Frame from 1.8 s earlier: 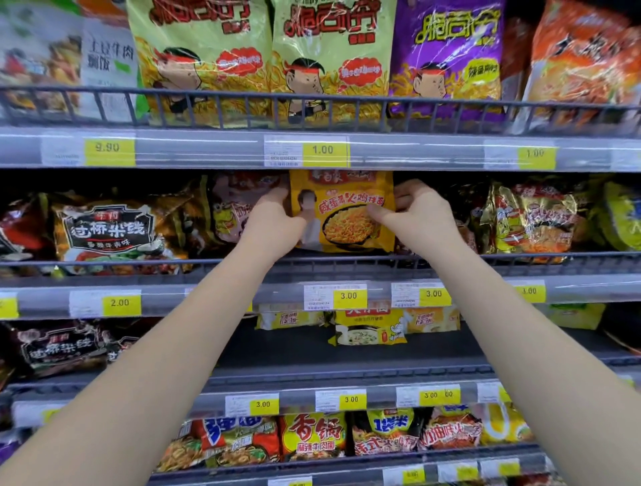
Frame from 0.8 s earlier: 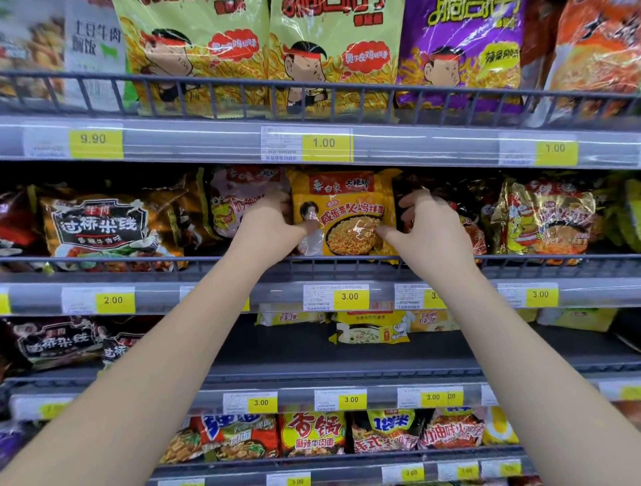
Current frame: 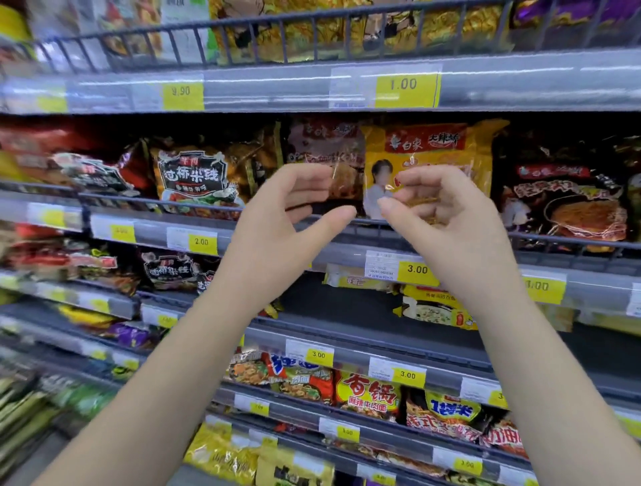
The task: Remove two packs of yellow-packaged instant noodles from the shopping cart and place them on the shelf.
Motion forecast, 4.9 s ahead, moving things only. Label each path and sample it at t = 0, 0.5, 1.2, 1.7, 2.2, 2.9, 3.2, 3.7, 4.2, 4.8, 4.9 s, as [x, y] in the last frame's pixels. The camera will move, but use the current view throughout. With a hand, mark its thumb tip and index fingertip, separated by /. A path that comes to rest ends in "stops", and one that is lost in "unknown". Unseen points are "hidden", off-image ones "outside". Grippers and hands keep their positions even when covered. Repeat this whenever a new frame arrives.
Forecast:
left hand: [349, 208]/[332, 171] outside outside outside outside outside outside outside outside outside outside
right hand: [384, 199]/[397, 180] outside outside outside outside outside outside outside outside outside outside

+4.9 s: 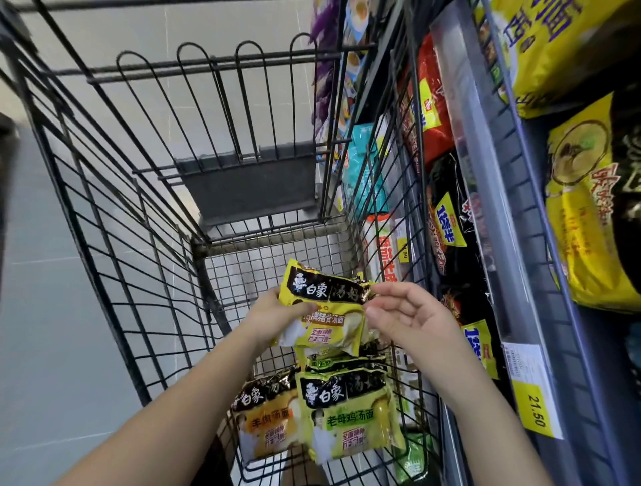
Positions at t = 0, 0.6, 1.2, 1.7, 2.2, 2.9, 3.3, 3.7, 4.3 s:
yellow instant noodle pack with black band: [322, 310] [247, 259] [194, 243] [171, 247] [142, 245] [57, 248] hidden hidden hidden
yellow instant noodle pack with black band: hidden [328, 324] [328, 319] [323, 320] [315, 320] [312, 287] [356, 140] hidden hidden
left hand: [320, 311]/[304, 300] [223, 257]/[228, 250] [162, 249]/[178, 240] [136, 255]/[153, 251] [88, 257]/[128, 233] outside/[65, 228] unknown
right hand: [373, 318]/[372, 292] [347, 300]/[362, 281] [328, 313]/[361, 300] [323, 323]/[362, 305] [312, 319]/[360, 307] [310, 285]/[357, 268] [399, 175]/[406, 153] unknown

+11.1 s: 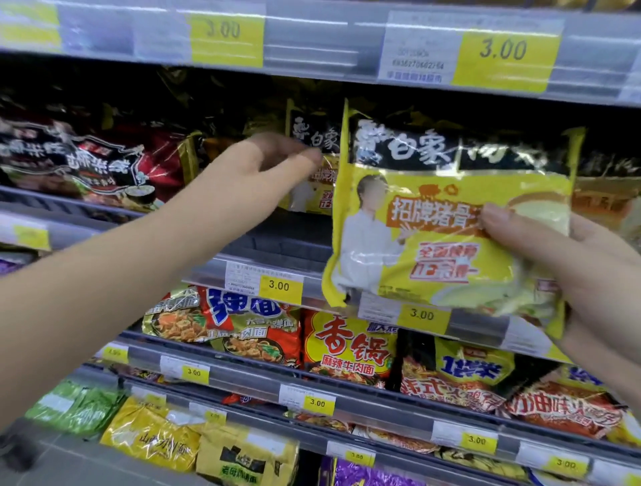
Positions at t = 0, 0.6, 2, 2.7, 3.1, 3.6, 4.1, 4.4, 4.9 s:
yellow instant noodle pack with black band: hidden [346, 161] [312, 137] hidden hidden hidden hidden hidden hidden

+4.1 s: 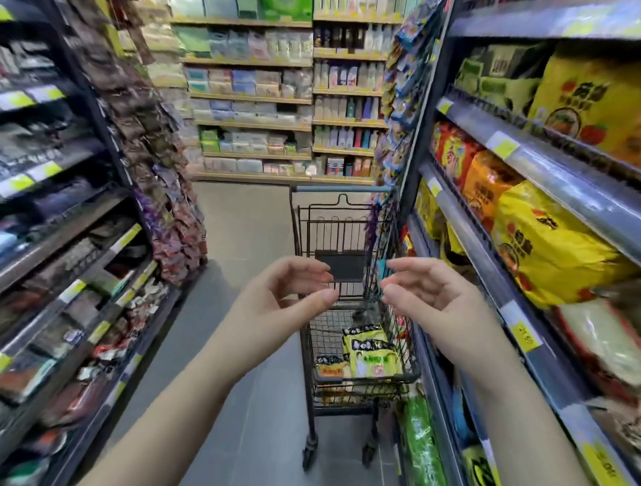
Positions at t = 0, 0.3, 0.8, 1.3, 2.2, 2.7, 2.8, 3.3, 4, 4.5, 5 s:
yellow instant noodle pack with black band: [365, 338] [365, 338] [365, 338] [365, 338] [364, 337] [367, 335] [365, 328] [346, 273] [328, 256] [328, 250] [329, 249]
yellow instant noodle pack with black band: hidden hidden hidden hidden hidden hidden hidden [363, 299] [362, 335] [361, 339] [354, 342]
left hand: [332, 296]/[327, 271] [337, 251]/[333, 238] [337, 225]/[336, 223] [347, 280]/[342, 281] [357, 337]/[348, 339] [364, 324]/[351, 337] [363, 318]/[350, 327] [341, 269]/[338, 272] [325, 250]/[321, 258] [326, 243]/[322, 254] [327, 241]/[322, 254]
right hand: [391, 293]/[388, 267] [374, 251]/[373, 237] [363, 223]/[363, 216] [370, 254]/[370, 251] [382, 271]/[383, 274] [383, 280]/[384, 274] [382, 281]/[383, 277] [372, 290]/[376, 288] [362, 326]/[381, 330] [361, 336]/[376, 334] [358, 338]/[369, 333]

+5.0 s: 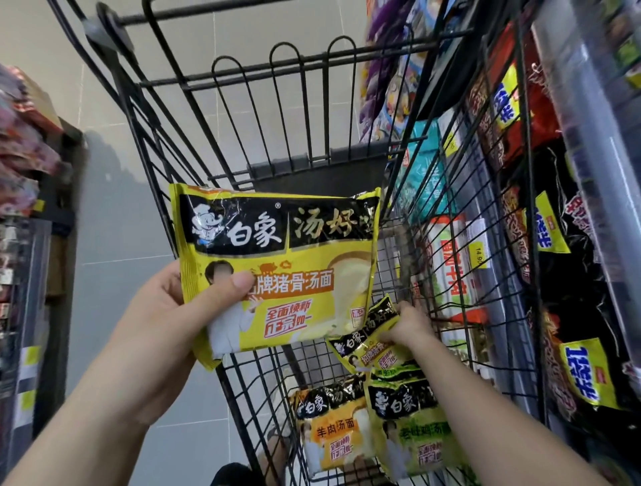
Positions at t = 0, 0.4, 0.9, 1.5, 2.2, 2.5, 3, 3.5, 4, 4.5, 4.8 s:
yellow instant noodle pack with black band: [277, 271] [281, 276] [255, 312] hidden hidden hidden hidden hidden hidden hidden hidden
yellow instant noodle pack with black band: [369, 343] [365, 344] [383, 311] [496, 277] hidden hidden hidden hidden hidden hidden hidden
left hand: [257, 290]/[258, 269] [256, 302]/[256, 267] [225, 290]/[235, 278] unknown
right hand: [377, 338]/[394, 308] [375, 340]/[377, 314] [384, 306]/[406, 274] [513, 265]/[506, 238] unknown

